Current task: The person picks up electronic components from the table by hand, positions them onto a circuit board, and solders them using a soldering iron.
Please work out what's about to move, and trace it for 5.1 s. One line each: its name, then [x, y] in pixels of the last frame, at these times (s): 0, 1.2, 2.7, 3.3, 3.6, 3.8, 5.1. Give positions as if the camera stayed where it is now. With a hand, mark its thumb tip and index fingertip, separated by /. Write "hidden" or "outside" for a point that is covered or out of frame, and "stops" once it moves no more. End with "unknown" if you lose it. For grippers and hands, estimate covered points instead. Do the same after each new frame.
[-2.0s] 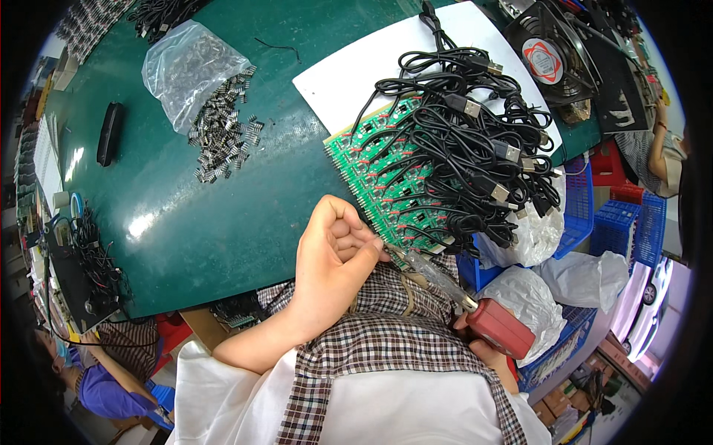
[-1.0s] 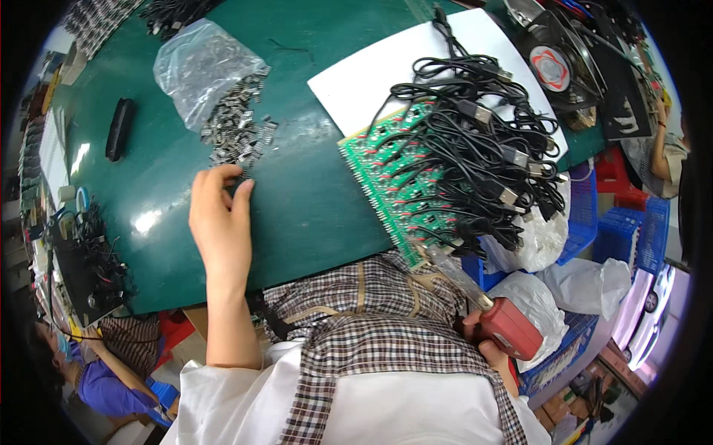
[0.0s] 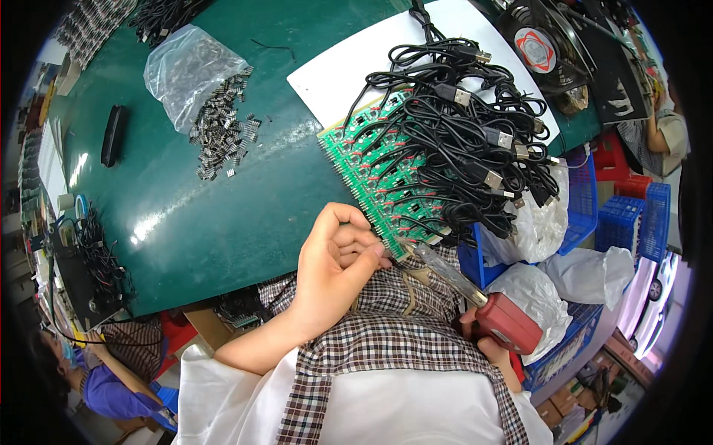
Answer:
small metal-pinned component: hidden hidden [234, 166] [393, 256] [393, 255] [392, 255] hidden
left hand: [380, 249]/[365, 226] [378, 247]/[368, 226] [229, 175]/[226, 165] [386, 257]/[370, 239] [385, 256]/[372, 241] [385, 257]/[373, 244] [375, 246]/[360, 230]
right hand: [472, 345]/[462, 326] [474, 344]/[467, 326] [481, 346]/[473, 313] [481, 343]/[471, 313] [477, 343]/[468, 316] [475, 342]/[467, 316] [469, 347]/[470, 326]

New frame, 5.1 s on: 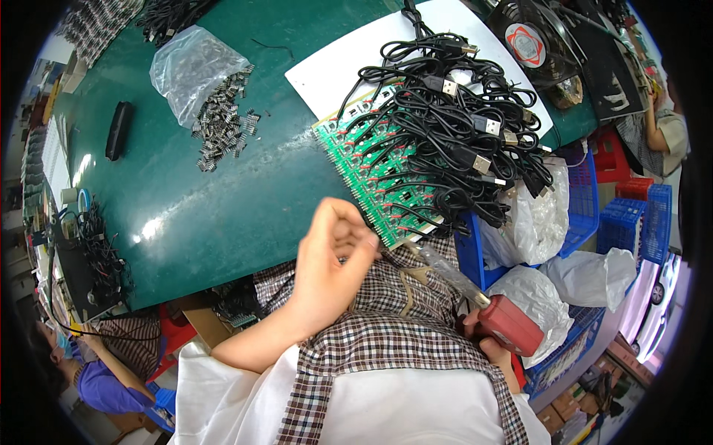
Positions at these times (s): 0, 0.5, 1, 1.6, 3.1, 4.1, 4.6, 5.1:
red soldering gun: [501, 318] [591, 337] [433, 44] [448, 37] [576, 176] [583, 236] [588, 256] [527, 260]
green circuit board with black USB cables: [384, 167] [372, 183] [369, 184] [373, 184] hidden hidden hidden hidden
green circuit board with black USB cables: hidden hidden hidden hidden [406, 166] [411, 196] [406, 172] [406, 172]
left hand: [370, 237]/[356, 221] [350, 196]/[299, 142] [344, 182]/[300, 126] [369, 208]/[364, 180] [241, 251]/[231, 226] [405, 64]/[458, 113] [355, 120]/[344, 115] [236, 160]/[234, 151]
right hand: [467, 346]/[468, 324] [546, 371]/[578, 299] [452, 51]/[407, 39] [483, 45]/[419, 33] [591, 204]/[558, 165] [586, 258]/[568, 227] [584, 277]/[574, 240] [502, 307]/[498, 242]

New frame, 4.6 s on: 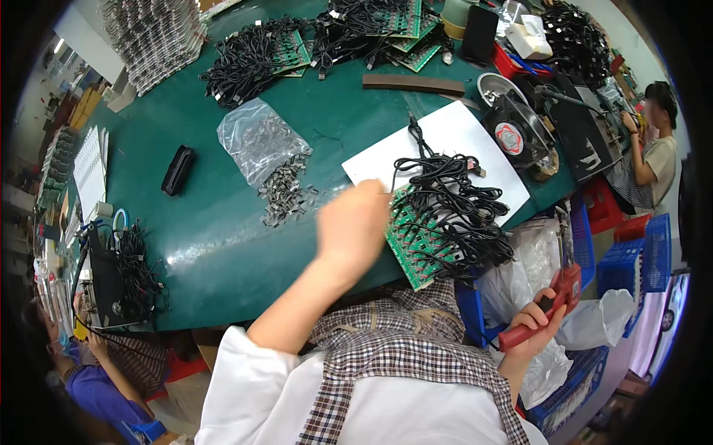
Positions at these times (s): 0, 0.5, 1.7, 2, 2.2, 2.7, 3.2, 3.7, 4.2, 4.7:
red soldering gun: [565, 289] [505, 293] [471, 286] [470, 285] [470, 290] [480, 305] [474, 291] [477, 301] stops
small metal-pinned component: hidden [290, 209] [371, 218] stops
small metal-pinned component: hidden hidden hidden hidden hidden hidden [308, 210] [328, 221] [356, 237] [354, 233]
left hand: [385, 200]/[378, 196] [290, 220]/[289, 213] [368, 224]/[364, 200] [367, 223]/[362, 197] [368, 222]/[361, 196] [303, 215]/[298, 194] [303, 211]/[299, 208] [320, 224]/[318, 219] [350, 235]/[354, 228] [352, 238]/[354, 227]
right hand: [563, 307]/[552, 279] [488, 325]/[485, 284] [449, 311]/[448, 287] [450, 307]/[447, 289] [448, 311]/[445, 294] [441, 332]/[447, 320] [447, 314]/[444, 293] [441, 328]/[447, 310] [443, 323]/[447, 301] [444, 328]/[450, 305]

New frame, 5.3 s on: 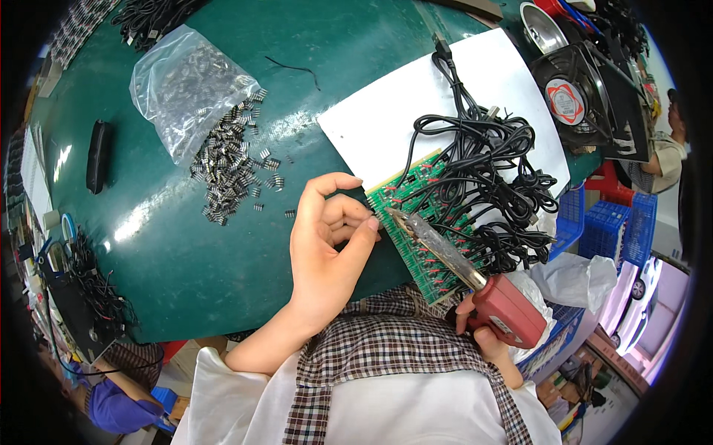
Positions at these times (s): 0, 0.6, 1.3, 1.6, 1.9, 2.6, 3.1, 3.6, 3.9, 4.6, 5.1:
small metal-pinned component: [290, 214] [290, 214] [290, 214] [290, 214] [290, 214] [291, 213] [299, 219] [383, 232] stops
right hand: [470, 336]/[467, 293] [462, 331]/[458, 307] [458, 335]/[459, 320] [453, 332]/[455, 314] [455, 335]/[457, 308] [452, 330]/[460, 291] [475, 340]/[468, 293] [471, 342]/[464, 304] [456, 339]/[456, 307] [465, 338]/[457, 309] [459, 336]/[461, 313]

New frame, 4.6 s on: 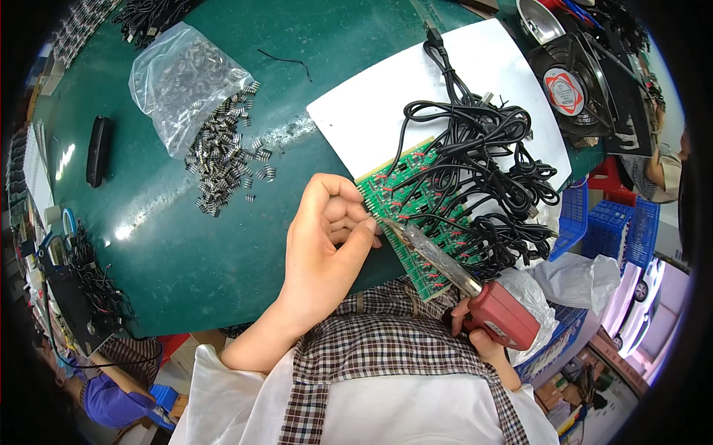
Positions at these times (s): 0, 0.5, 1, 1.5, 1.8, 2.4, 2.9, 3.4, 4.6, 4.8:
small metal-pinned component: hidden hidden hidden hidden [255, 198] [369, 242] [382, 230] [381, 228] hidden hidden
left hand: [369, 220]/[357, 196] [367, 220]/[357, 196] [370, 223]/[358, 192] [269, 209]/[254, 186] [251, 201]/[245, 197] [365, 241]/[369, 231] [376, 235]/[362, 197] [373, 233]/[354, 191] [274, 186]/[266, 164] [268, 178]/[262, 166]

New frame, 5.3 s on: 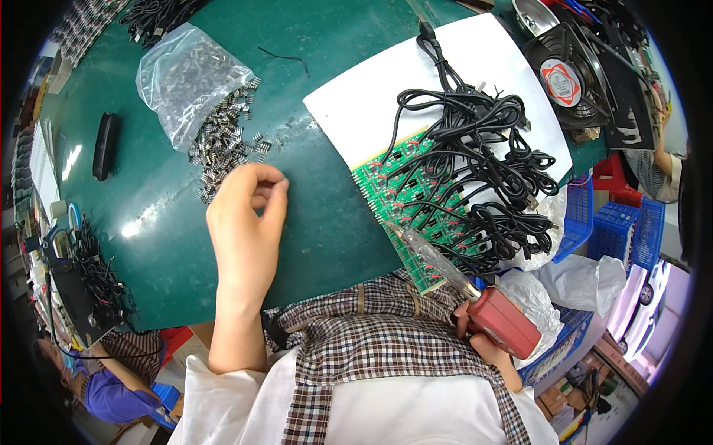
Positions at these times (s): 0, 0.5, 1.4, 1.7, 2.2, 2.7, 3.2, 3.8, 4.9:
small metal-pinned component: [286, 180] [382, 240] [287, 211] [323, 215] [386, 235] [384, 234] [384, 234] hidden hidden
left hand: [277, 185]/[271, 177] [375, 243]/[378, 224] [277, 216]/[274, 211] [311, 224]/[314, 209] [379, 238]/[374, 205] [377, 236]/[369, 200] [378, 236]/[370, 202] [263, 183]/[252, 153] [379, 251]/[367, 230]
right hand: [453, 343]/[465, 302] [465, 342]/[464, 309] [481, 348]/[465, 310] [473, 348]/[470, 312] [462, 339]/[462, 318] [461, 343]/[457, 323] [459, 344]/[458, 316] [462, 345]/[461, 326] [467, 346]/[462, 327]

